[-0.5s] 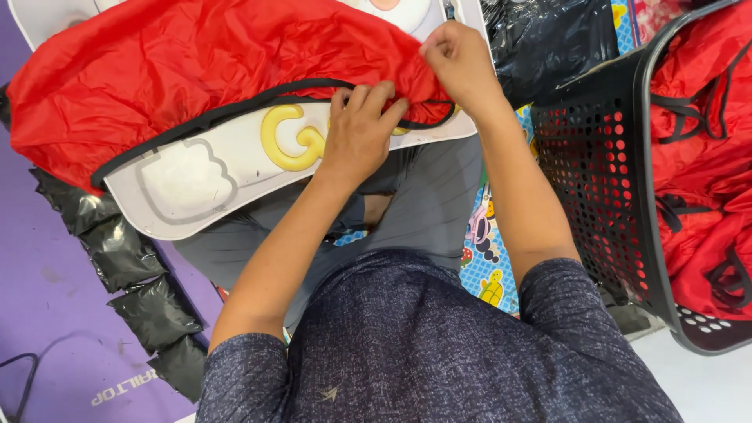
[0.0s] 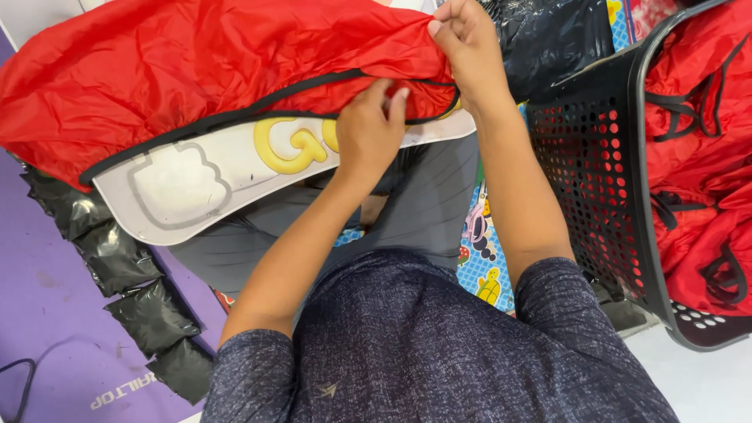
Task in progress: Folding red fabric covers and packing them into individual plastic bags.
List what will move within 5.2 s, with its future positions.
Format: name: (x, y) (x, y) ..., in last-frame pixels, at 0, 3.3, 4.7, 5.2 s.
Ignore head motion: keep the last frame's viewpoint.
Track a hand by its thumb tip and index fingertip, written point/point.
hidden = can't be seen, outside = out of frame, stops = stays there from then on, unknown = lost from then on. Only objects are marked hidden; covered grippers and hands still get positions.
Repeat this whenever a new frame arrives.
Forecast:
red fabric cover with black trim: (223, 65) (229, 47) (270, 50) (242, 47)
left hand: (399, 93)/(389, 85) (257, 87)/(244, 66) (102, 121)/(53, 132) (51, 130)/(18, 138)
right hand: (434, 30)/(433, 19) outside outside unknown

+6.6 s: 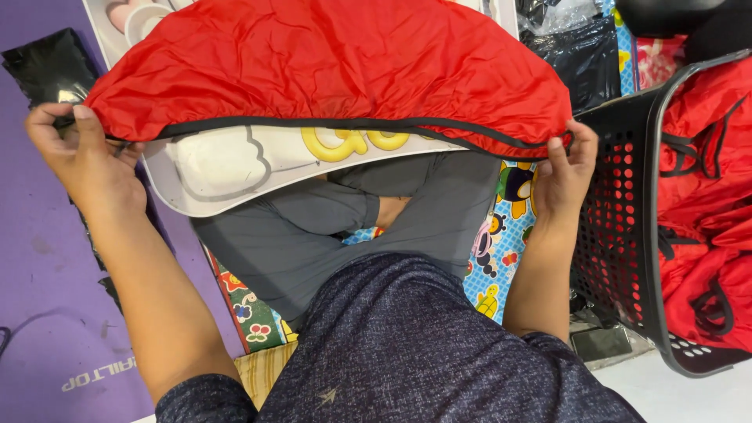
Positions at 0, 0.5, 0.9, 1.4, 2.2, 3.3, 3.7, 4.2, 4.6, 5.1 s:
red fabric cover with black trim: (329, 68) (426, 63) (342, 62) (324, 60) (309, 70) (280, 68) (289, 70) stops
left hand: (80, 110)/(66, 112) (190, 143)/(181, 126) (224, 128)/(204, 116) (221, 111)/(230, 121) (187, 133)/(182, 115) (365, 125)/(358, 77) (363, 139)/(368, 106) (371, 118)/(363, 112) (385, 128)/(360, 81) (385, 123)/(351, 77)
right hand: (554, 141)/(574, 122) (627, 85)/(676, 73) (328, 100)/(316, 65) (240, 151)/(228, 114) (293, 118)/(286, 66) (368, 91)/(362, 48) outside (407, 4)/outside unknown

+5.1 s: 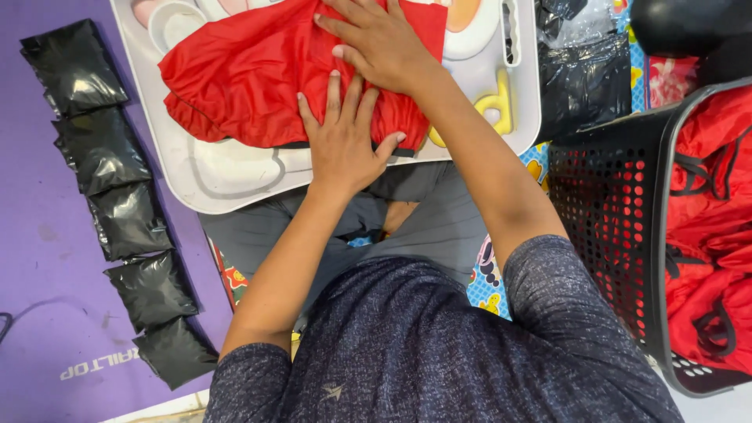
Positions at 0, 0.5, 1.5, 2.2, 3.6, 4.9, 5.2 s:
red fabric cover with black trim: (308, 76) (320, 75) (346, 86) (331, 83) (346, 74) (361, 69) (353, 55)
left hand: (401, 131)/(370, 84) (228, 82)/(174, 49) (261, 61)/(261, 64) (267, 40)/(278, 42) outside (362, 169)/(356, 122) (335, 104)/(329, 103)
right hand: (341, 45)/(323, 16) (342, 106)/(330, 59) (321, 182)/(313, 143) (357, 134)/(341, 101) (342, 82)/(361, 33) (407, 146)/(392, 129) (394, 94)/(406, 63)

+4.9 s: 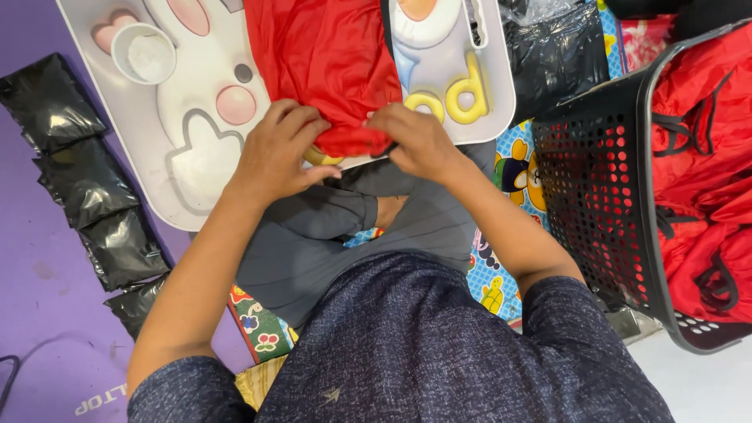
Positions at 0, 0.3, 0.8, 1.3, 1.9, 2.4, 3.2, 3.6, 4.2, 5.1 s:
red fabric cover with black trim: (327, 68) (315, 54) (312, 50) (307, 50) (306, 49) (310, 48) (308, 58) (301, 51) (296, 53) (296, 47)
left hand: (342, 168)/(329, 122) (306, 106)/(301, 106) (298, 103)/(297, 83) (297, 98)/(303, 83) (292, 100)/(293, 85) (306, 141)/(297, 91) (273, 86)/(273, 95) (270, 81)/(267, 93) (277, 99)/(257, 86) (283, 50)/(259, 9)
right hand: (384, 139)/(366, 124) (362, 88)/(369, 55) (371, 59)/(367, 48) (372, 60)/(367, 51) (362, 125)/(367, 63) (383, 111)/(367, 68) (379, 92)/(364, 62) (372, 51)/(388, 14) (340, 26)/outside (339, 17)/outside

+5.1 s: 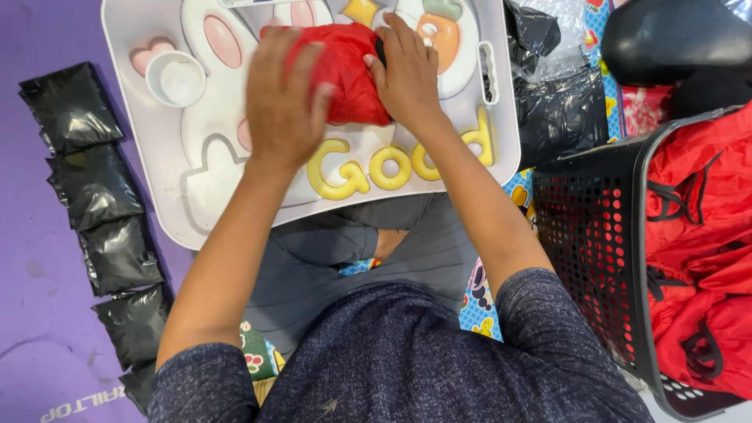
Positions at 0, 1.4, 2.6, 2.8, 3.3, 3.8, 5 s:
red fabric cover with black trim: (331, 74) (338, 99) (345, 109) (346, 107) (349, 108) (346, 108) (371, 96)
left hand: (321, 75)/(307, 38) (286, 83)/(278, 72) (359, 143)/(350, 84) (346, 132)/(331, 77) (330, 115)/(323, 74) (328, 115)/(320, 69) (346, 114)/(336, 98)
right hand: (372, 53)/(379, 28) (395, 66)/(394, 47) (360, 132)/(359, 84) (366, 136)/(371, 84) (383, 122)/(405, 84) (375, 130)/(403, 108) (401, 113)/(408, 66)

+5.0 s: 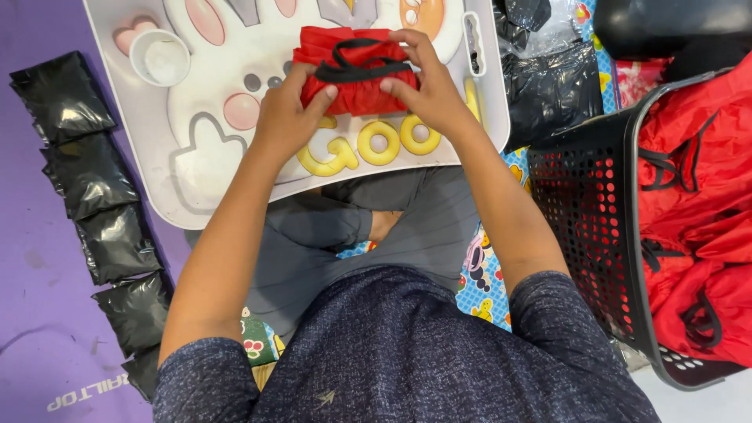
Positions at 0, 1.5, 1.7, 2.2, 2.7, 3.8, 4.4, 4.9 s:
clear plastic bag: (557, 26) (557, 26) (557, 26) (557, 26) (557, 26) (557, 26) (547, 2) hidden
left hand: (329, 93)/(319, 77) (357, 88)/(351, 43) (358, 86)/(351, 42) (344, 97)/(334, 39) (351, 113)/(349, 60) (375, 105)/(372, 49) (370, 101)/(362, 44) (353, 100)/(363, 58)
right hand: (387, 90)/(391, 38) (359, 93)/(364, 41) (360, 88)/(368, 36) (356, 115)/(362, 49) (354, 134)/(360, 53) outside outside unknown

